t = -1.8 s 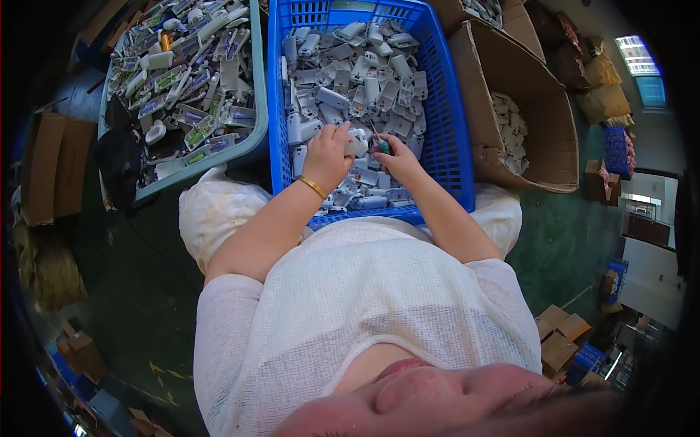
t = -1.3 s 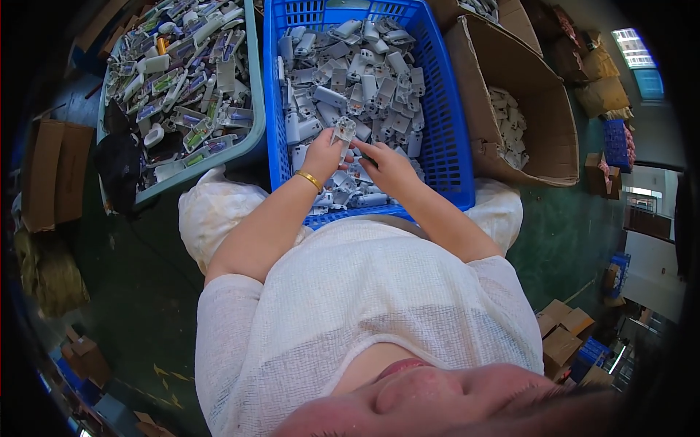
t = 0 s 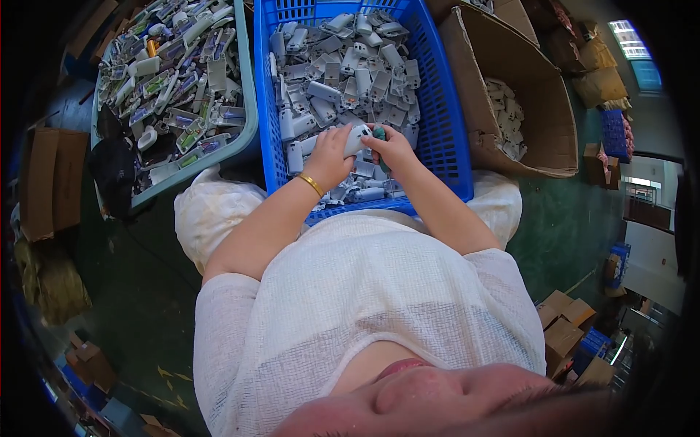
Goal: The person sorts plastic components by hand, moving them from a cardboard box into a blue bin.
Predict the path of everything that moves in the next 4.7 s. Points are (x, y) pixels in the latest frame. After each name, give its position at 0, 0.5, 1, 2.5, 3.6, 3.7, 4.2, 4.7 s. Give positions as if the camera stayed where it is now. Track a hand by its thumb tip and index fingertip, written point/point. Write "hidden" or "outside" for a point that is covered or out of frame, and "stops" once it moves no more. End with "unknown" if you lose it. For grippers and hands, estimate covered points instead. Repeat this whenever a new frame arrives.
green-handled screwdriver: (378, 133) (544, 96) hidden (349, 149) (350, 149) (357, 140) (418, 123) (427, 94)
white plastic casing: (355, 140) (530, 75) hidden hidden hidden hidden hidden hidden
white plastic casing: hidden hidden hidden (331, 131) (325, 130) (329, 128) (379, 114) hidden
left hand: (353, 158)/(349, 126) (317, 125)/(316, 124) (310, 124)/(315, 126) (332, 139)/(333, 131) (325, 140)/(326, 134) (327, 140)/(328, 132) (349, 150)/(338, 115) (296, 112)/(297, 108)
right hand: (364, 138)/(367, 127) (527, 85)/(543, 78) (356, 197)/(350, 189) (351, 158)/(343, 141) (346, 151)/(341, 133) (350, 144)/(350, 126) (408, 109)/(411, 98) (419, 106)/(420, 84)

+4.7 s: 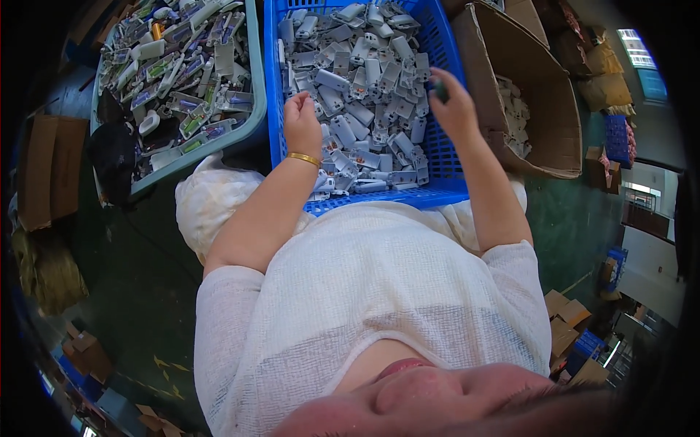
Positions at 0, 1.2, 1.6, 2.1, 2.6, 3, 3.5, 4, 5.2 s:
green-handled screwdriver: (440, 90) (395, 164) (372, 139) (364, 142) (361, 140) (362, 143) (371, 135) (465, 111) (350, 149)
white plastic casing: hidden (370, 155) (344, 121) (344, 122) (342, 121) (344, 123) (340, 119) (433, 96) hidden
left hand: (307, 100)/(307, 96) (361, 155)/(364, 147) (350, 123)/(342, 122) (349, 130)/(348, 124) (346, 128)/(348, 125) (346, 130)/(348, 127) (343, 127)/(344, 125) (357, 143)/(348, 110) (320, 108)/(319, 107)
right hand: (431, 100)/(433, 79) (375, 143)/(373, 152) (375, 144)/(369, 132) (369, 148)/(358, 135) (365, 144)/(356, 129) (367, 148)/(356, 135) (365, 139)/(364, 123) (456, 93)/(463, 86) (344, 161)/(345, 153)

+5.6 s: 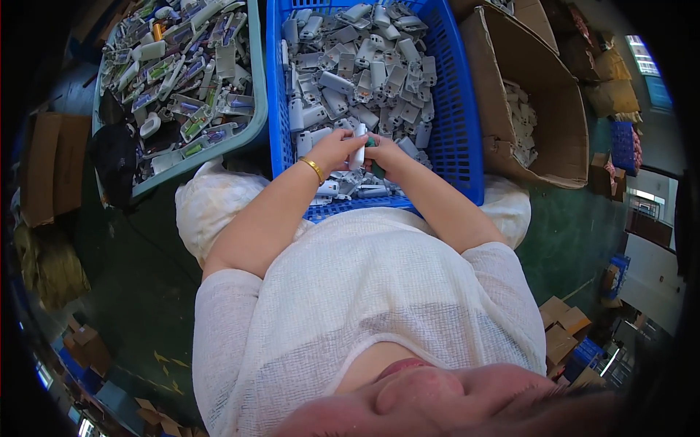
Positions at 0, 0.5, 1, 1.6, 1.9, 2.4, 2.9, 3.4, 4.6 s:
green-handled screwdriver: (374, 157) (378, 135) (369, 148) (362, 142) (365, 148) (363, 144) (421, 126) (466, 106) (405, 131)
white plastic casing: (358, 146) (353, 123) (346, 122) (337, 118) (341, 122) (339, 119) (391, 122) hidden hidden
left hand: (366, 139)/(360, 138) (350, 132)/(347, 112) (345, 131)/(351, 119) (338, 129)/(341, 121) (339, 130)/(343, 123) (340, 129)/(342, 120) (369, 151)/(360, 113) (320, 108)/(318, 106) (366, 156)/(373, 116)
right hand: (357, 152)/(354, 142) (371, 147)/(377, 126) (366, 154)/(359, 134) (359, 146)/(353, 126) (362, 152)/(353, 133) (357, 148)/(353, 128) (411, 115)/(416, 105) (456, 110)/(459, 95) (389, 137)/(394, 129)

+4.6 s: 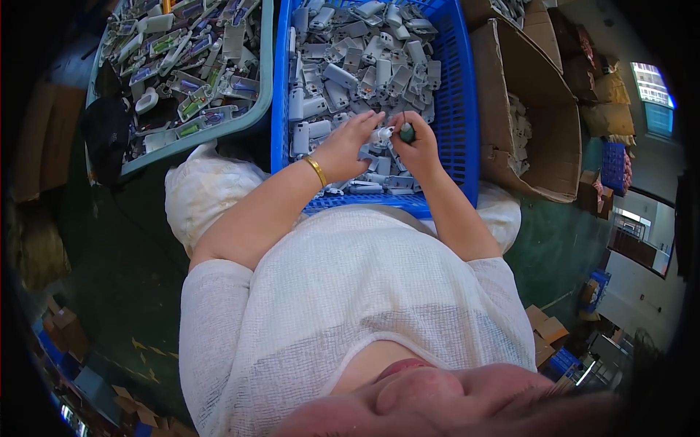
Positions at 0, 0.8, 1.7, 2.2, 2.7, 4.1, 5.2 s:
green-handled screwdriver: (407, 131) (397, 132) (370, 143) (355, 164) (388, 155) (367, 146) (364, 145)
white plastic casing: (381, 135) (355, 115) hidden hidden hidden hidden hidden
white plastic casing: hidden hidden hidden hidden (367, 143) (354, 118) (349, 117)
left hand: (365, 152)/(377, 114) (352, 124)/(356, 116) (325, 114)/(331, 107) (335, 116)/(339, 110) (358, 146)/(367, 135) (351, 128)/(353, 123) (344, 127)/(346, 122)
right hand: (390, 136)/(396, 128) (380, 133)/(391, 115) (370, 152)/(367, 138) (356, 174)/(356, 165) (382, 155)/(377, 145) (369, 152)/(361, 134) (363, 151)/(356, 134)

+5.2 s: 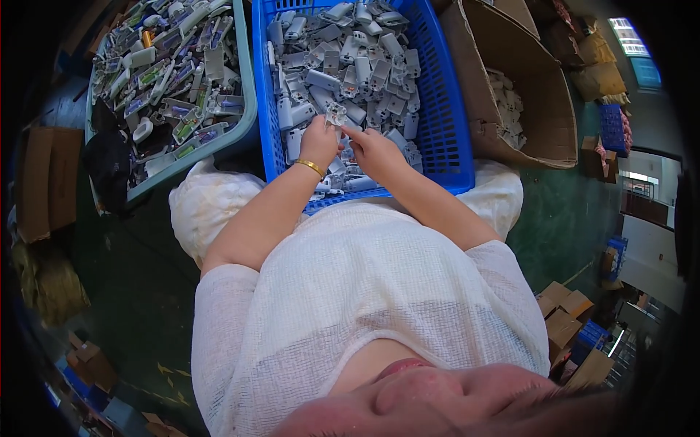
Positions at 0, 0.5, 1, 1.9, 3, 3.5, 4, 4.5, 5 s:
green-handled screwdriver: (354, 141) (368, 125) (500, 103) hidden (363, 135) (360, 140) (356, 130) (349, 132) (354, 133)
white plastic casing: (336, 117) (337, 114) (480, 68) hidden hidden hidden hidden hidden hidden
left hand: (332, 126)/(334, 122) (337, 126)/(336, 117) (349, 138)/(337, 106) (330, 120)/(327, 116) (341, 125)/(342, 121) (338, 129)/(341, 121) (333, 127)/(334, 121) stops
right hand: (353, 146)/(345, 131) (358, 129)/(361, 116) (499, 80)/(505, 76) (365, 165)/(365, 159) (357, 140)/(360, 124) (358, 144)/(357, 136) (351, 135)/(354, 128) stops

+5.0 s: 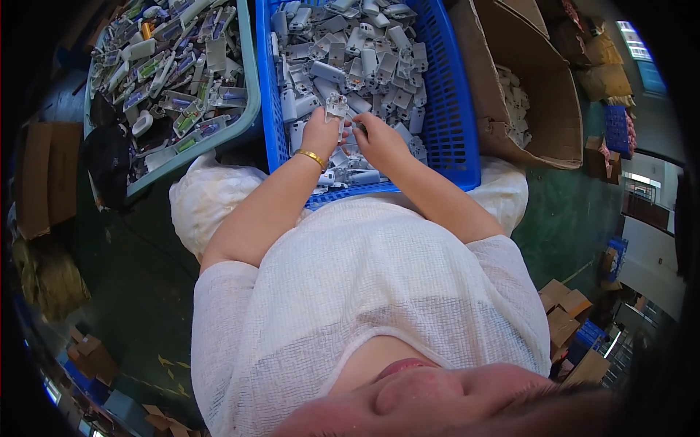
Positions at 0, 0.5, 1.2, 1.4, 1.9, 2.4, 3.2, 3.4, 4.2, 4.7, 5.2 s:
green-handled screwdriver: (359, 127) (391, 126) (449, 76) hidden hidden hidden (381, 146) (387, 145) (363, 127) (352, 129) (348, 118)
white plastic casing: (336, 109) (362, 119) hidden hidden hidden hidden hidden hidden hidden hidden hidden
white plastic casing: hidden hidden hidden hidden hidden hidden (356, 116) (367, 112) (336, 111) (340, 115) (329, 108)
left hand: (339, 118)/(337, 113) (348, 136)/(354, 104) (336, 122)/(323, 107) (339, 127)/(325, 112) (344, 132)/(333, 119) (350, 134)/(340, 123) (368, 128)/(346, 114) (361, 132)/(351, 98) (340, 119)/(339, 111) (337, 123)/(338, 117) (333, 120)/(334, 113)
right hand: (356, 130)/(359, 123) (370, 115)/(375, 110) (443, 80)/(444, 66) (397, 110)/(400, 98) (387, 117)/(391, 114) (387, 126)/(386, 116) (363, 109)/(354, 127) (373, 101)/(355, 124) (361, 129)/(360, 123) (355, 133)/(356, 132) (355, 120)/(356, 118)

